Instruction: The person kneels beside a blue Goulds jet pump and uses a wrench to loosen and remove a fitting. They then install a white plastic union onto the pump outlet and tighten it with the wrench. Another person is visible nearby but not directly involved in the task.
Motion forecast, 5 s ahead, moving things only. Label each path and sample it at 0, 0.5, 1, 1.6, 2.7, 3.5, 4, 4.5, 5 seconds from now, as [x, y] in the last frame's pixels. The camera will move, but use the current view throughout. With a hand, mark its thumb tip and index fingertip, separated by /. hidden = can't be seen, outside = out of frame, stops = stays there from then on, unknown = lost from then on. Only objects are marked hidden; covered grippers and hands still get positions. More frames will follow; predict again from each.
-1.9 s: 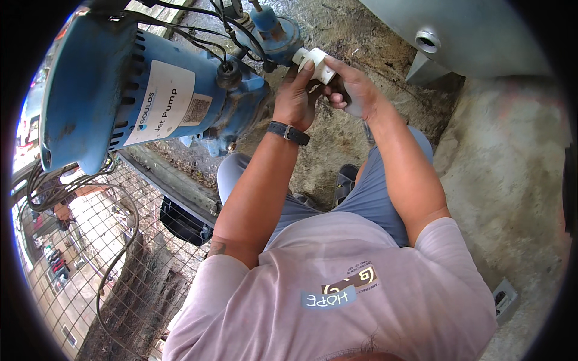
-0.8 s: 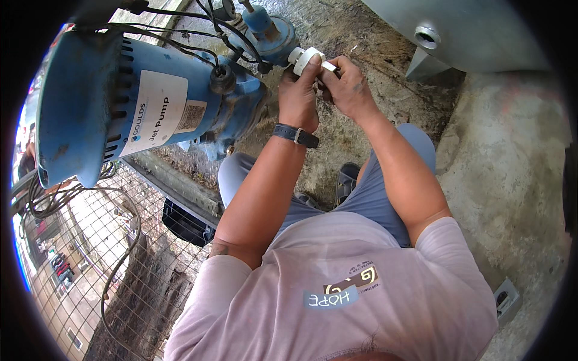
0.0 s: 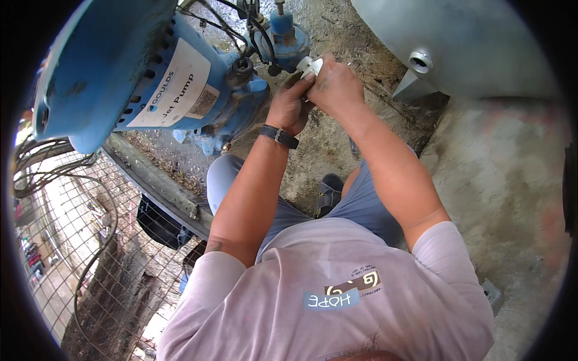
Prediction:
left hand: [311, 74]/[316, 69] [306, 67]/[317, 76] [298, 71]/[311, 70] [319, 62]/[326, 66] [90, 186]/[91, 143] [50, 223]/[36, 172] [305, 68]/[319, 68] [309, 65]/[333, 55] [313, 61]/[328, 61]
right hand: [316, 83]/[328, 69] [306, 77]/[316, 77] [308, 77]/[313, 73] [316, 83]/[317, 75] [311, 84]/[325, 66] [303, 84]/[316, 65] [313, 81]/[325, 63] [315, 77]/[329, 61] [318, 78]/[321, 71]

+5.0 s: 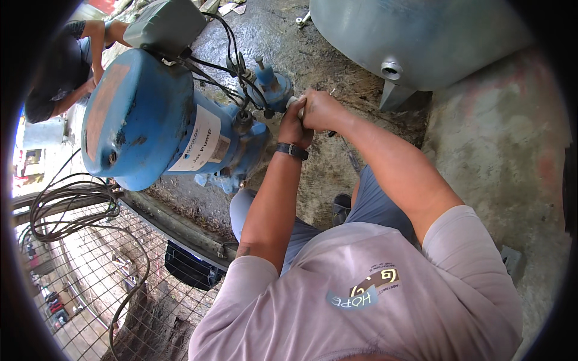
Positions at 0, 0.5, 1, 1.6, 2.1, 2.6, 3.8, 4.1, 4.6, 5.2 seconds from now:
left hand: [299, 98]/[311, 94] [304, 102]/[308, 106] [300, 173]/[293, 156] [291, 108]/[300, 112] [301, 103]/[313, 95] [302, 105]/[312, 95] [290, 101]/[307, 98] [291, 102]/[301, 100] [288, 99]/[298, 101] [311, 155]/[288, 129]
right hand: [306, 112]/[308, 104] [299, 118]/[297, 113] [298, 128]/[300, 113] [297, 112]/[307, 94] [302, 111]/[310, 97] [305, 117]/[311, 101] [301, 117]/[310, 129] [300, 117]/[307, 125] [299, 112]/[301, 123] [304, 103]/[308, 126]

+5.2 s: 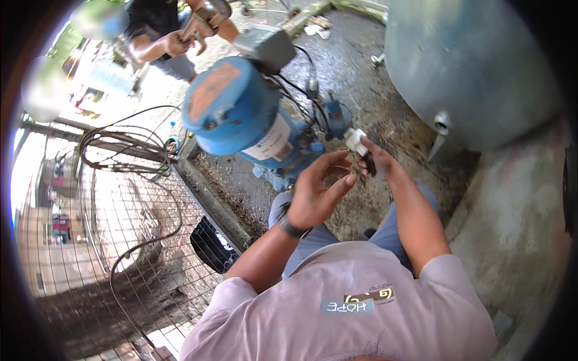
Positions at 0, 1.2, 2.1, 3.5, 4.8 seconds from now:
red pipe wrench: [201, 22] [315, 70] [402, 148] [378, 104] [392, 105]
right hand: [363, 136]/[360, 157] [447, 152]/[442, 89] [387, 150]/[399, 141] [379, 113]/[380, 109] [416, 70]/[418, 68]

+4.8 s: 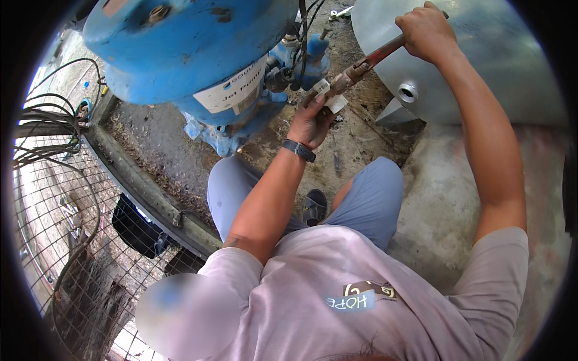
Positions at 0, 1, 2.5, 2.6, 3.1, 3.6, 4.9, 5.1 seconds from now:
red pipe wrench: [368, 62] [358, 66] [362, 64] [362, 65] [370, 72] [364, 69] [375, 81] [378, 86]
left hand: [319, 95]/[327, 86] [324, 85]/[321, 90] [305, 96]/[320, 87] [308, 97]/[323, 87] [307, 96]/[324, 86] [290, 100]/[312, 93] [301, 118]/[308, 114] [300, 125]/[305, 121]
right hand: [415, 38]/[416, 37] [388, 33]/[380, 39] outside/[408, 2] outside/[410, 4] [421, 22]/[416, 31] [408, 24]/[405, 28] [411, 34]/[402, 40] [417, 31]/[406, 38]

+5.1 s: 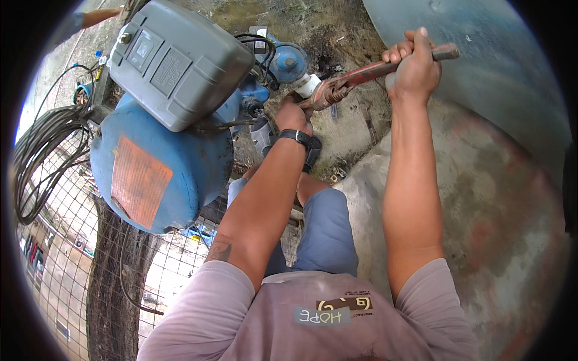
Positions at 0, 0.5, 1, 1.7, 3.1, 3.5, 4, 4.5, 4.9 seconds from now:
red pipe wrench: [366, 74] [368, 73] [364, 71] [356, 60] [366, 76] [365, 72] [359, 66] [356, 61] [365, 76]
left hand: [290, 95]/[295, 88] [289, 92]/[295, 85] [292, 99]/[293, 94] [284, 104]/[288, 102] [286, 97]/[292, 90] [286, 97]/[291, 90] [285, 106]/[292, 104] [288, 100]/[293, 95] [287, 106]/[289, 97]
right hand: [422, 28]/[407, 31] [420, 29]/[405, 33] [410, 25]/[401, 29] [387, 21]/[381, 27] [414, 31]/[400, 38] [403, 29]/[393, 33] [392, 26]/[383, 29] [384, 22]/[377, 28] [410, 30]/[399, 42]

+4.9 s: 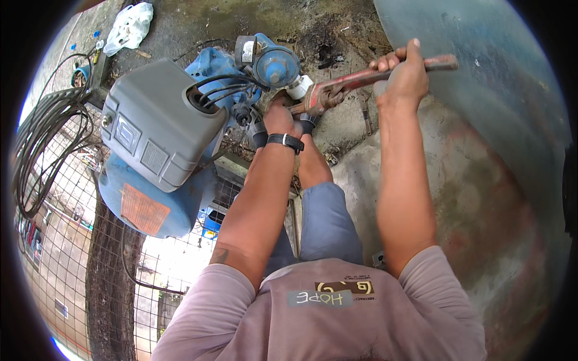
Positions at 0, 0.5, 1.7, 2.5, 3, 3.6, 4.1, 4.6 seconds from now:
red pipe wrench: [361, 79] [356, 87] [356, 76] [352, 67] [353, 65] [349, 90] [349, 85] [350, 76]
left hand: [282, 98]/[284, 88] [282, 85]/[288, 80] [275, 88]/[281, 81] [296, 113]/[285, 100] [283, 103]/[284, 101] [279, 90]/[286, 83] [285, 86]/[296, 78] [285, 84]/[293, 79]
right hand: [415, 41]/[400, 53] [411, 52]/[390, 68] [405, 39]/[394, 48] [392, 29]/[386, 35] [395, 26]/[389, 35] [400, 54]/[381, 71] [402, 52]/[381, 68] [397, 41]/[386, 50]

